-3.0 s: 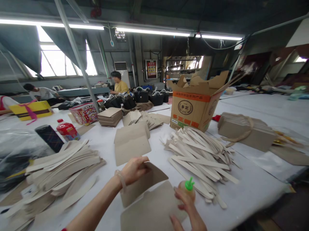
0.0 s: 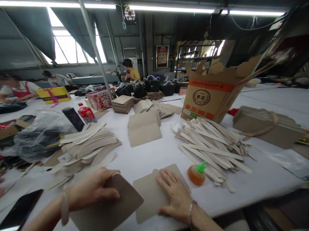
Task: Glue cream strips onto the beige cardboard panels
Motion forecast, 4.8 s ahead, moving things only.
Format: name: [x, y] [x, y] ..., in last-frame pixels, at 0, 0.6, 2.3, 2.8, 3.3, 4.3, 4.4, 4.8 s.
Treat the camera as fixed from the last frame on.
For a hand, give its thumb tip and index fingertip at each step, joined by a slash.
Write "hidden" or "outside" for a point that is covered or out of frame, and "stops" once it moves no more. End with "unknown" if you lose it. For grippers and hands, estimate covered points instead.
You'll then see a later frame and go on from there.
beige cardboard panel with tab: [109, 207] [151, 168] [149, 160] stops
beige cardboard panel with tab: [159, 192] [149, 198] [154, 195] stops
amber glue bottle with green nozzle: [196, 174] [196, 174] [198, 175] [210, 194] [239, 209] [206, 189] [204, 190] [200, 192]
left hand: [120, 195]/[117, 194] [160, 159]/[162, 142] [123, 222]/[129, 198] unknown
right hand: [159, 216]/[156, 178] [159, 199]/[152, 186] [189, 176]/[199, 173] [210, 190]/[208, 179] [252, 203]/[231, 190] [214, 183]/[204, 180] [211, 183]/[206, 179] [199, 194]/[208, 177]

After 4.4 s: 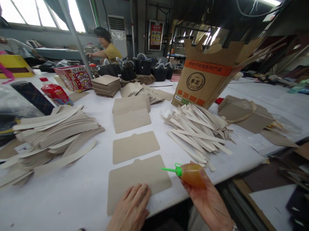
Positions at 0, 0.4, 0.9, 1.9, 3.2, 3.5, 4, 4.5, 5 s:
amber glue bottle with green nozzle: [192, 175] [188, 176] [189, 174] [181, 173] [180, 173] [181, 171] [180, 172] [184, 174] [173, 167]
left hand: [143, 211]/[153, 192] [145, 208]/[150, 189] [145, 204]/[150, 191] [147, 203]/[150, 189] [148, 203]/[149, 189] [148, 203]/[150, 189] [148, 203]/[150, 189] [148, 203]/[150, 189] [144, 216]/[143, 197]
right hand: [201, 168]/[194, 163] [189, 181]/[198, 162] [188, 181]/[196, 162] [179, 179]/[188, 163] [176, 179]/[184, 162] [177, 177]/[185, 161] [177, 178]/[184, 161] [181, 180]/[188, 163] [176, 163]/[174, 158]

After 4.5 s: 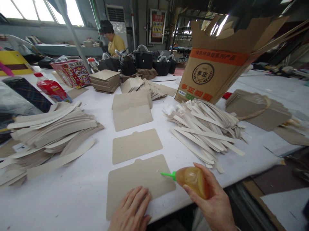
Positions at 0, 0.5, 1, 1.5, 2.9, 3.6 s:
amber glue bottle with green nozzle: [191, 180] [179, 171] [143, 189] [142, 186] [161, 155] [131, 143]
left hand: [150, 212]/[152, 195] [145, 225]/[144, 203] outside/[126, 215] outside/[124, 216] [97, 210]/[105, 192] [107, 173]/[115, 162]
right hand: [187, 186]/[195, 166] [182, 167]/[179, 160] [137, 197]/[149, 171] [136, 195]/[147, 170] [161, 156]/[165, 146] [125, 144]/[137, 134]

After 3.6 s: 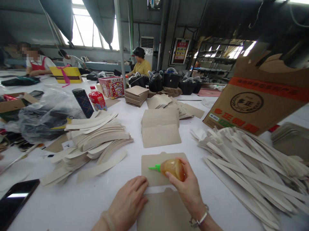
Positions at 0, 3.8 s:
amber glue bottle with green nozzle: [172, 169] [184, 164]
right hand: [169, 171]/[176, 159] [183, 161]/[191, 160]

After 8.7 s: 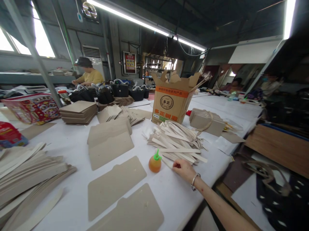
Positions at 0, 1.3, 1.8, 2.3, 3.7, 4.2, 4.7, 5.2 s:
long cream strip: [173, 167] outside [119, 216] [119, 209] [120, 204] stops
right hand: [174, 168]/[174, 170] outside [145, 190]/[149, 192] [142, 187]/[149, 191] [143, 184]/[148, 189] [142, 184]/[148, 189] [146, 184]/[148, 186] [147, 183]/[139, 178]

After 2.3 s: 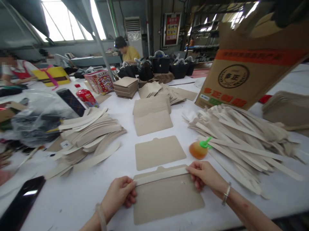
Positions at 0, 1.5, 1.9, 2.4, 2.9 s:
left hand: [139, 180]/[134, 189] [141, 173]/[135, 185] [139, 175]/[134, 186] unknown
right hand: [184, 167]/[190, 174] [183, 164]/[188, 171] [183, 164]/[188, 171] [186, 166]/[189, 169] [189, 166]/[180, 158]

